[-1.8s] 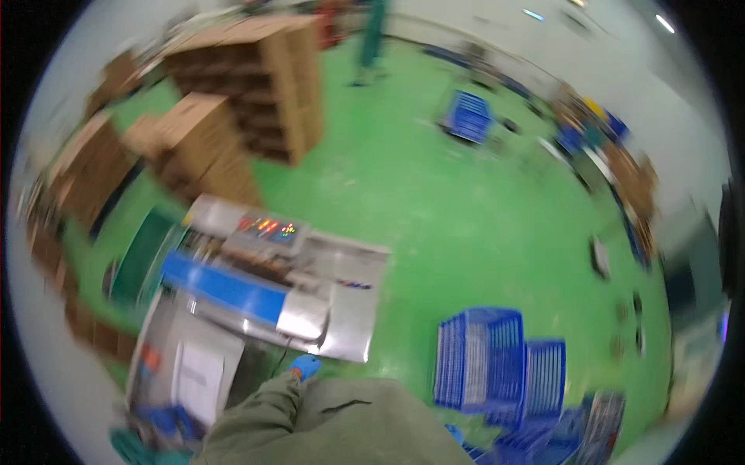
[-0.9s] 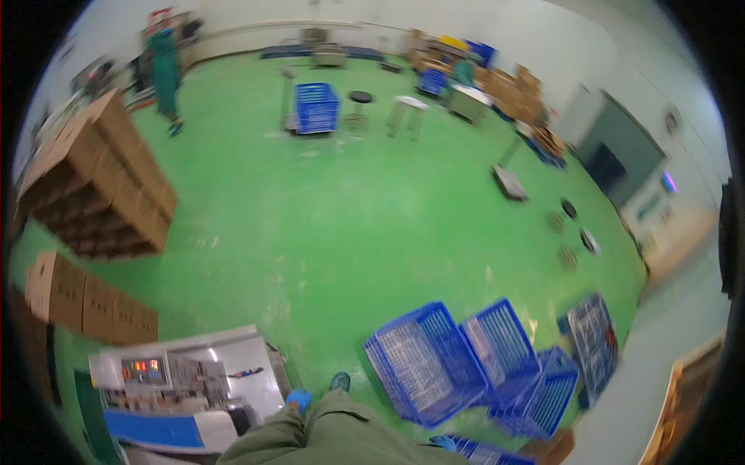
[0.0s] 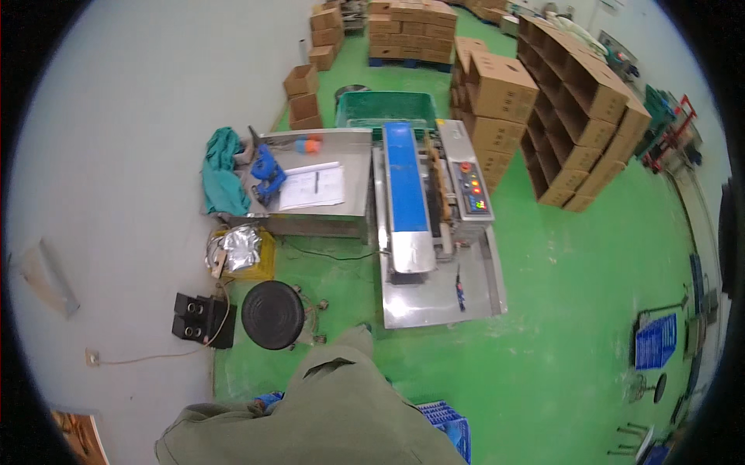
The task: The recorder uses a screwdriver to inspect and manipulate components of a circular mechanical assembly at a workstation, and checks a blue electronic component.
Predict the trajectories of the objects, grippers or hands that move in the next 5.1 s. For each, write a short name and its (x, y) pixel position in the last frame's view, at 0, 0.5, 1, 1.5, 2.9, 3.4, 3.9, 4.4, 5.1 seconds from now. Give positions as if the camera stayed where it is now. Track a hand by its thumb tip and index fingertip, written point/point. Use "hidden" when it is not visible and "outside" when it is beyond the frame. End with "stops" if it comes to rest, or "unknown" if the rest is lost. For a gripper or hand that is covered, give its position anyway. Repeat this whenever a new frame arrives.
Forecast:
screwdriver with red and blue patterned handle: (460, 292) (460, 292) (460, 292) (460, 292) (460, 292) (462, 294) (494, 259) (449, 152) (444, 148)
round black stool: (274, 314) (269, 303) (260, 306) hidden hidden hidden hidden hidden hidden
left hand: (294, 399)/(292, 396) (279, 272)/(278, 277) (276, 270)/(276, 273) unknown
right hand: (444, 426)/(444, 428) (420, 298)/(419, 302) (389, 267)/(389, 272) (341, 271)/(344, 277) (454, 310)/(468, 311) (465, 317)/(472, 315) (501, 279)/(511, 279) (464, 161)/(469, 162) (457, 154)/(464, 156)

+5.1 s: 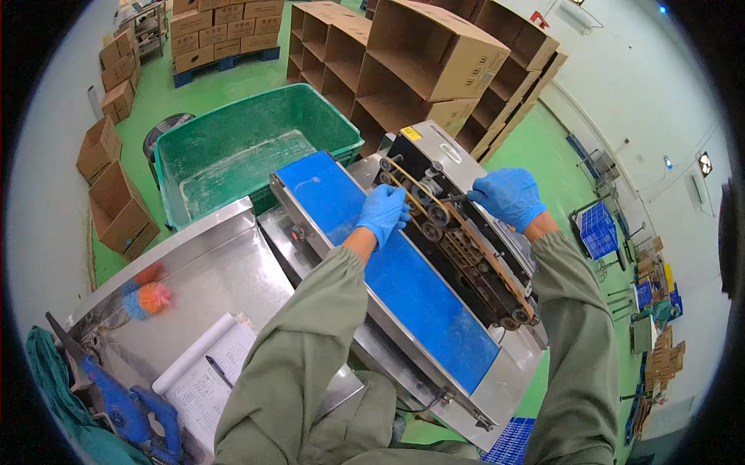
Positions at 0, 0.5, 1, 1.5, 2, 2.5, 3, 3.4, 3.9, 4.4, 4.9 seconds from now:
screwdriver with red and blue patterned handle: (467, 196) (441, 238) (403, 292) (375, 238) (372, 148) (402, 155) (402, 154) (404, 152) (340, 108) (199, 391) (215, 403)
thin yellow belt loop: (413, 189) (405, 195) (190, 316) (186, 320) stops
silver metal wheel with dark hollow core: (426, 189) (426, 189) (426, 189) (426, 189) (421, 192) (423, 192) (416, 192) (416, 191) (434, 186) (365, 396) (320, 403)
left hand: (405, 189)/(405, 200) (390, 179)/(392, 186) (213, 331)/(202, 330) (350, 280)/(355, 277) (365, 129)/(357, 130) (400, 131)/(386, 132) (407, 125)/(394, 131) (412, 122)/(397, 127) (326, 73)/(327, 86) (175, 372)/(183, 377) (168, 407)/(160, 398)
right hand: (479, 194)/(490, 193) (470, 210)/(479, 210) (413, 317)/(408, 306) (367, 250)/(371, 238) (438, 191)/(443, 183) (428, 193)/(440, 189) (423, 193)/(434, 191) (421, 190)/(432, 187) (445, 186)/(446, 186) (371, 395)/(366, 387) (327, 404)/(326, 403)

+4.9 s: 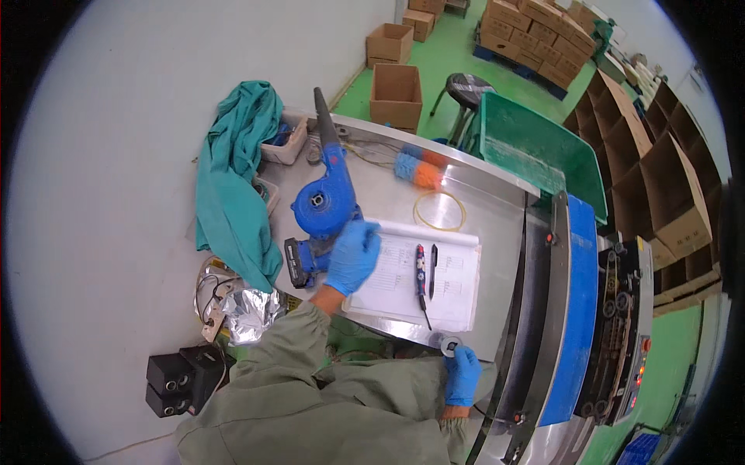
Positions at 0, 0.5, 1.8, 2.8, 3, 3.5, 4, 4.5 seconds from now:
silver metal wheel with dark hollow core: (451, 345) (461, 352) (398, 289) (396, 282) (396, 282) (396, 282) (395, 282) (402, 298)
brass cross-shaped key: hidden hidden hidden (316, 246) (346, 303) (410, 312) (429, 324) (432, 348)
tarnished metal wheel: hidden hidden hidden (312, 269) (338, 318) (238, 189) hidden hidden
teal cloth: (233, 186) (229, 192) (231, 164) stops
left hand: (375, 238)/(375, 227) (247, 221)/(244, 210) (250, 207)/(244, 205) (301, 250)/(307, 239) (347, 301)/(350, 306) (236, 194)/(234, 188) (387, 296)/(399, 269) (404, 300)/(405, 296)
right hand: (461, 348)/(459, 348) (468, 352)/(462, 353) (413, 293)/(416, 294) (364, 306)/(375, 281) (348, 308)/(356, 292) (418, 313)/(420, 301) (432, 330)/(435, 322) (425, 352)/(430, 341)

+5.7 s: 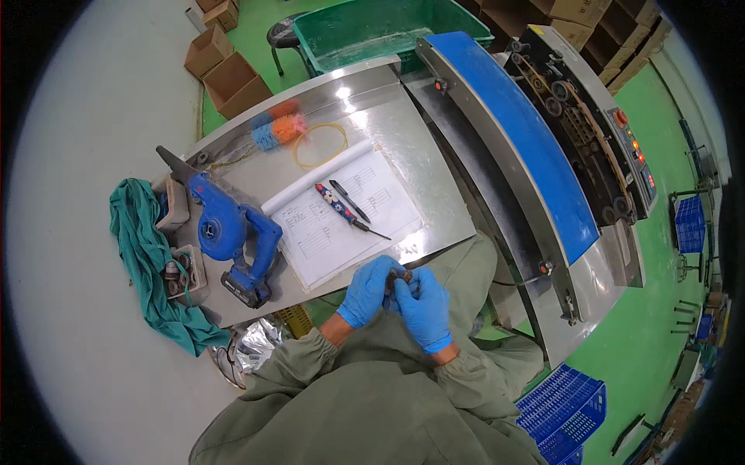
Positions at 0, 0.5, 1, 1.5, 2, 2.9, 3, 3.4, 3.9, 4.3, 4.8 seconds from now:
silver metal wheel with dark hollow core: (392, 280) (387, 284) (381, 288) (383, 286) (374, 283) (371, 280) (373, 281) (373, 283) (376, 285) (370, 282) (348, 260)
brass cross-shaped key: (404, 277) (400, 282) (397, 288) (399, 288) (400, 285) (396, 287) (391, 288) (390, 285) (390, 281) (387, 257) (383, 231)
left hand: (393, 269)/(399, 273) (393, 300)/(399, 308) (384, 274)/(397, 282) (381, 278)/(397, 273) (372, 265)/(391, 273) (373, 266)/(391, 270) (372, 264)/(390, 268) (373, 267)/(391, 273) (375, 269)/(392, 275) (364, 264)/(384, 270) (339, 246)/(366, 245)
right hand: (402, 281)/(409, 282) (392, 321)/(392, 317) (399, 296)/(405, 291) (401, 290)/(400, 293) (398, 290)/(398, 282) (394, 291)/(397, 283) (394, 289)/(394, 289) (392, 295)/(391, 285) (391, 287)/(392, 286) (387, 284)/(384, 276) (392, 235)/(395, 228)

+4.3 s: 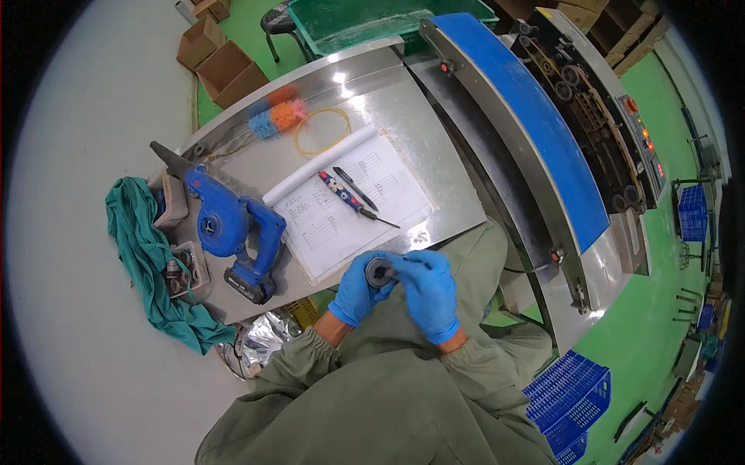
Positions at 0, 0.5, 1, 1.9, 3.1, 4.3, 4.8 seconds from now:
silver metal wheel with dark hollow core: (380, 273) (354, 252) (342, 246) (350, 267) (330, 249) (305, 246) (295, 247)
small silver ring cap: hidden (356, 250) (347, 244) hidden (384, 204) stops
brass cross-shaped key: (395, 245) (389, 218) stops
left hand: (372, 254)/(393, 259) (345, 236)/(372, 234) (338, 231)/(360, 233) (358, 245)/(372, 255) (329, 230)/(361, 226) (327, 229)/(346, 223) (321, 263)/(333, 262)
right hand: (397, 276)/(394, 267) (399, 222)/(401, 215) (354, 262)/(355, 249) (376, 270)/(374, 267) (404, 203)/(403, 194) (340, 252)/(334, 218) (339, 252)/(335, 222)

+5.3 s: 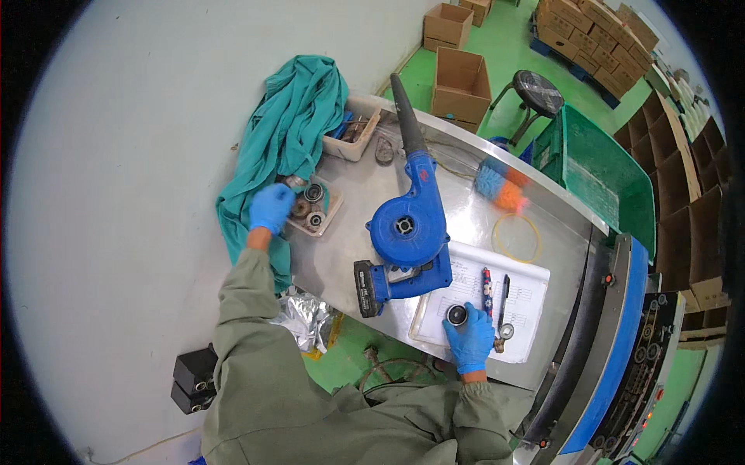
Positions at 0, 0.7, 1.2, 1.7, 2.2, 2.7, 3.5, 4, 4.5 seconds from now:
thin metal pick: hidden hidden hidden hidden (446, 336) (456, 318) (456, 312) stops
left hand: (291, 191)/(286, 190) (343, 134)/(346, 129) (347, 124)/(346, 125) (315, 120)/(318, 130) (450, 352)/(446, 352) (446, 324)/(454, 294) stops
right hand: (449, 324)/(471, 306) (445, 324)/(467, 305) (446, 324)/(468, 307) (446, 326)/(476, 304) (447, 359)/(455, 338) (461, 331)/(465, 323) (458, 323)/(461, 318) (463, 319)/(464, 315) (465, 323)/(466, 318)

